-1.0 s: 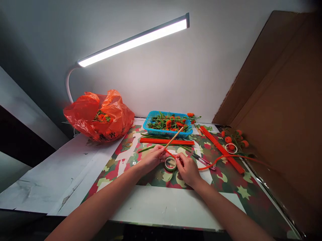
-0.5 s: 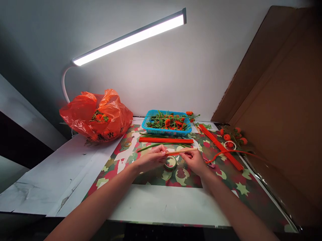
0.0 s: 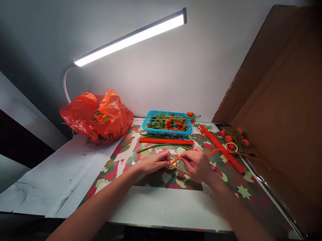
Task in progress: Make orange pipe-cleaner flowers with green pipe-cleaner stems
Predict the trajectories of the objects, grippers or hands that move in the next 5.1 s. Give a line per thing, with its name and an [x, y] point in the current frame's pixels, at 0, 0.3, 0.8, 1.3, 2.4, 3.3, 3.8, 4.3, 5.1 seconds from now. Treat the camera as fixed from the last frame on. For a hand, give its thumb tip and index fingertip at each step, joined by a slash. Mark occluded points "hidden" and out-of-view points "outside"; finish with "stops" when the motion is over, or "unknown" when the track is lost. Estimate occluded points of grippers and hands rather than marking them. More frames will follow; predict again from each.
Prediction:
thin wooden stick: [180, 169] [175, 158] [179, 152] [177, 149] [185, 154] [174, 159] [180, 149] [190, 173] [175, 164]
orange pipe cleaner: [214, 151] [214, 153] [216, 157] [216, 165] [222, 178] [217, 171] [218, 171] [221, 174] [218, 168]
left hand: [172, 163]/[168, 164] [170, 159]/[168, 161] [170, 154]/[169, 158] [166, 152]/[164, 154] [173, 158]/[169, 162] [168, 161]/[166, 164] [170, 156]/[167, 163] [174, 169]/[172, 177] [171, 164]/[168, 172]
right hand: [182, 156]/[180, 161] [178, 158]/[176, 162] [175, 161]/[172, 165] [171, 163]/[171, 163] [175, 160]/[170, 160] [175, 159]/[173, 163] [174, 159]/[173, 160] [176, 171]/[178, 175] [175, 160]/[175, 164]

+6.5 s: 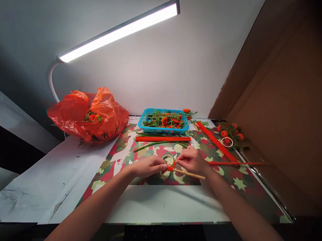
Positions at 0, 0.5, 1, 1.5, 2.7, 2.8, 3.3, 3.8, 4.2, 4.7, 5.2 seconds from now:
thin wooden stick: [184, 173] [180, 173] [173, 158] [178, 149] [174, 163] [174, 163] [176, 154] [179, 153] [179, 153] [178, 151] [179, 155]
orange pipe cleaner: [215, 163] [214, 159] [215, 157] [212, 156] [213, 160] [213, 160] [212, 159] [211, 159] stops
left hand: [169, 165]/[160, 175] [168, 164]/[159, 175] [167, 156]/[159, 165] [166, 150]/[158, 160] [169, 159]/[158, 166] [168, 159]/[157, 166] [167, 153]/[164, 163] [169, 156]/[167, 166] [169, 157]/[170, 164] [169, 156]/[169, 160] [169, 153]/[163, 161]
right hand: [175, 160]/[178, 164] [175, 159]/[177, 164] [176, 158]/[177, 163] [174, 158]/[173, 160] [173, 158]/[178, 162] [173, 158]/[177, 163] [176, 154]/[176, 159] [175, 157]/[173, 160] [174, 158]/[173, 161] [175, 159]/[172, 163] [171, 161]/[170, 164]

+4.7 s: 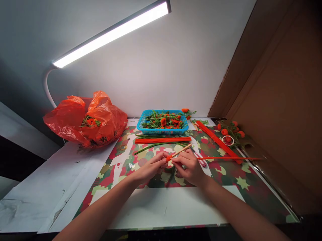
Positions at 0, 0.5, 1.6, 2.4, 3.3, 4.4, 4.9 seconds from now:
thin wooden stick: [178, 152] [179, 156] [172, 167] [175, 155] [178, 174] [172, 158] [177, 155]
orange pipe cleaner: [210, 158] [209, 160] [207, 156] [206, 158] [206, 160] [203, 156] [202, 157]
left hand: [169, 158]/[169, 162] [168, 154]/[163, 163] [171, 167]/[170, 170] [169, 157]/[167, 162] [171, 165]/[162, 173] [167, 156]/[162, 165] [167, 153]/[164, 162]
right hand: [174, 161]/[172, 164] [171, 163]/[170, 165] [172, 161]/[172, 165] [172, 161]/[167, 161] [170, 168]/[172, 172] [172, 159]/[172, 163] [171, 162]/[166, 160]

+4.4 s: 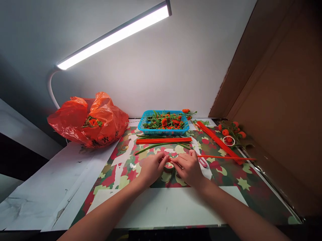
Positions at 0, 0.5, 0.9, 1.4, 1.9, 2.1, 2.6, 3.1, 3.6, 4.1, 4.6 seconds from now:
thin wooden stick: [173, 158] [178, 155] [177, 155] [179, 175] [173, 165] [172, 162] [173, 156] [175, 155] [171, 167] [171, 158] [172, 157]
orange pipe cleaner: [204, 157] [203, 157] [203, 158] [202, 157] [203, 157] [202, 157] [200, 163] [201, 162] [201, 159] [199, 161] [199, 163]
left hand: [168, 156]/[163, 165] [168, 153]/[165, 163] [168, 151]/[164, 162] [171, 163]/[161, 171] [170, 158]/[160, 167] [169, 157]/[160, 166] [166, 152]/[161, 162] [167, 150]/[161, 161] [166, 158]/[157, 164] [163, 152]/[157, 161] [163, 151]/[156, 160]
right hand: [173, 160]/[173, 163] [172, 163]/[167, 160] [171, 162]/[167, 163] [171, 168]/[175, 171] [172, 158]/[175, 164] [172, 158]/[175, 163] [172, 160]/[168, 161] [171, 160]/[170, 163] [171, 163]/[176, 169] [172, 161]/[169, 163] [171, 163]/[167, 161]

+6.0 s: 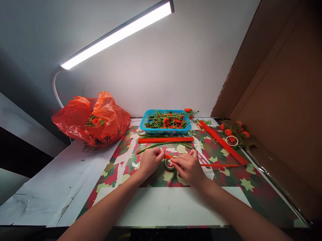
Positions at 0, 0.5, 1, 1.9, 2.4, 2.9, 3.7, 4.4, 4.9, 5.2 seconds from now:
orange pipe cleaner: [202, 165] [202, 166] [207, 161] [203, 162] [202, 162] [203, 157] [201, 157] [201, 157] [203, 158] [202, 155]
left hand: [164, 151]/[157, 159] [163, 151]/[157, 159] [167, 150]/[160, 159] [165, 155]/[159, 162] [165, 152]/[158, 160] [165, 153]/[158, 160] [166, 153]/[158, 160] [167, 154]/[159, 160] [167, 152]/[159, 160] [172, 155]/[161, 161]
right hand: [173, 161]/[171, 163] [173, 160]/[171, 162] [177, 159]/[172, 159] [177, 158]/[177, 163] [176, 158]/[177, 161] [176, 157]/[179, 163] [177, 157]/[177, 161] [178, 157]/[178, 162] [177, 156]/[175, 157] [177, 156]/[175, 156]

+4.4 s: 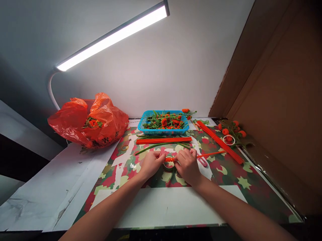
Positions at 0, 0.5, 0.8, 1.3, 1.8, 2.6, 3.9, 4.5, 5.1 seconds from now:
thin wooden stick: [173, 159] [173, 156] [174, 157] [173, 157] [172, 158] [172, 158] [176, 148] [175, 160] [175, 150]
orange pipe cleaner: [199, 157] [201, 158] [200, 154] [195, 155] [194, 155] [194, 154] [178, 152] [177, 159] [176, 151]
left hand: [165, 154]/[157, 161] [165, 152]/[158, 160] [170, 156]/[159, 161] [170, 156]/[156, 162] [170, 156]/[157, 162] [170, 156]/[156, 162] [168, 152]/[159, 160] [169, 160]/[157, 163] [169, 151]/[160, 160]
right hand: [176, 157]/[177, 162] [175, 157]/[173, 157] [175, 157]/[173, 156] [177, 158]/[172, 159] [176, 158]/[172, 161] [177, 158]/[172, 160] [179, 153]/[177, 156] [176, 156]/[180, 161] [179, 154]/[176, 153]

